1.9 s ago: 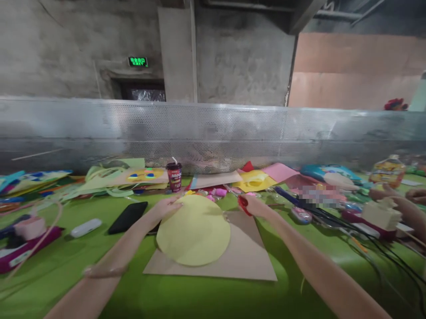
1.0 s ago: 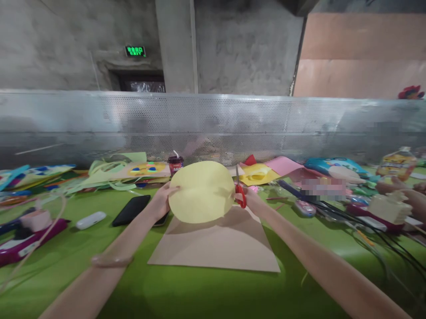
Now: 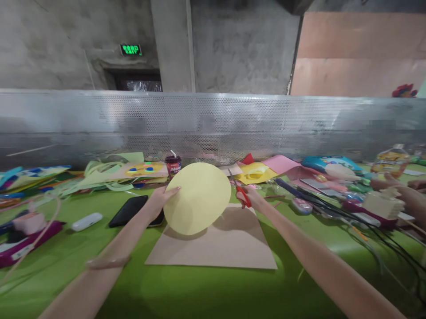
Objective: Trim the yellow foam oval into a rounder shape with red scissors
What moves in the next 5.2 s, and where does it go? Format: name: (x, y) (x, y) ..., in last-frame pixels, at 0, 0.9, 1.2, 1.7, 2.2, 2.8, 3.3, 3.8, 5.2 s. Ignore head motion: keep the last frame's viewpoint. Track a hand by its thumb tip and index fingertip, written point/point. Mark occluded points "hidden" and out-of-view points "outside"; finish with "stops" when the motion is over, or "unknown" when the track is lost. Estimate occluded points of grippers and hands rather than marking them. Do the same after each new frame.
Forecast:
yellow foam oval: (197, 198) (197, 200) (197, 200) (197, 201) (197, 199) (204, 213) (207, 191) (205, 187) (201, 183)
red-handled scissors: (240, 191) (241, 195) (241, 195) (241, 195) (241, 194) (240, 181) (246, 179) (248, 184) (243, 187)
left hand: (182, 189)/(183, 189) (182, 189)/(182, 190) (182, 189)/(183, 189) (182, 189)/(182, 189) (181, 188)/(182, 189) (190, 195)/(192, 191) (184, 185)/(186, 185) (181, 182)/(182, 180) (178, 180)/(177, 176)
right hand: (238, 196)/(240, 199) (240, 200)/(242, 202) (239, 200)/(241, 202) (239, 200)/(240, 202) (237, 198)/(241, 201) (232, 184)/(232, 187) (235, 181)/(238, 183) (242, 187)/(247, 190) (239, 191)/(242, 193)

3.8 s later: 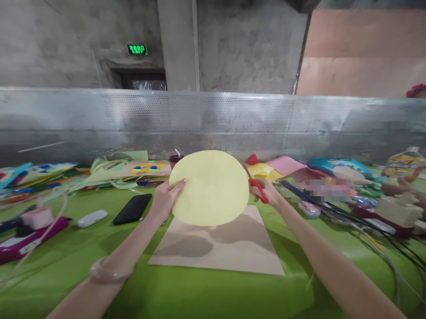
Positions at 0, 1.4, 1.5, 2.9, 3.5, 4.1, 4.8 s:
yellow foam oval: (210, 188) (205, 183) (206, 183) (204, 183) (202, 183) (204, 186) (203, 186)
red-handled scissors: (254, 185) (249, 189) stops
right hand: (248, 188)/(253, 191) (244, 193)/(248, 195) stops

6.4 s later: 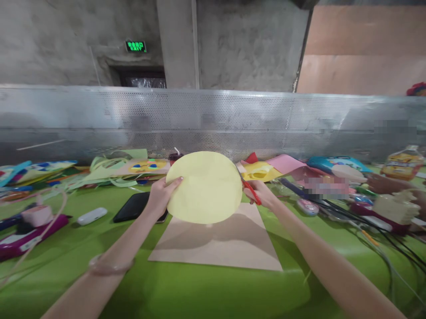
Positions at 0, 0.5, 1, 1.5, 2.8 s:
yellow foam oval: (204, 187) (204, 187) (201, 186) (204, 190) (204, 223)
red-handled scissors: (248, 187) (248, 187) (251, 184) (250, 186) (252, 173)
left hand: (184, 180)/(183, 177) (183, 179)/(182, 176) (181, 178)/(180, 176) (183, 180)/(182, 178) (191, 193)/(192, 193)
right hand: (245, 191)/(249, 193) (244, 190)/(250, 194) (247, 187)/(250, 192) (245, 190)/(246, 193) (244, 177)/(245, 183)

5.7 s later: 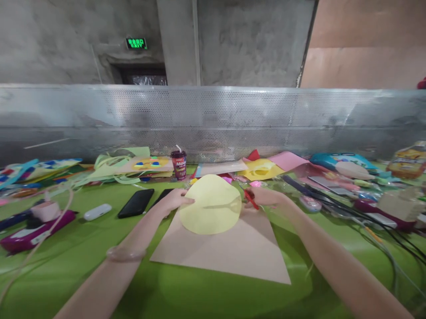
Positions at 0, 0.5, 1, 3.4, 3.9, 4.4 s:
yellow foam oval: (210, 205) (215, 200) (180, 156) (195, 191) (206, 201) (203, 197)
red-handled scissors: hidden (265, 172) hidden (237, 183) stops
peach foam sheet: (220, 242) (221, 252) (227, 181) (194, 234) stops
left hand: (197, 202)/(197, 199) (194, 193)/(197, 185) (177, 173)/(178, 169) (182, 193)/(180, 191) (190, 193)/(190, 195) (184, 186)/(185, 189)

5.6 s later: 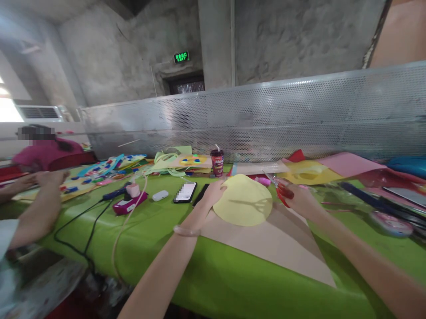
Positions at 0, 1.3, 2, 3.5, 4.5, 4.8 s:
yellow foam oval: (242, 200) (251, 195) (254, 210) (252, 188) (251, 193) (251, 194)
red-handled scissors: hidden (286, 190) (294, 185) (301, 187) (296, 195) (297, 196)
left hand: (226, 187)/(227, 189) (234, 184)/(235, 182) (237, 188)/(238, 188) (230, 178)/(230, 178) stops

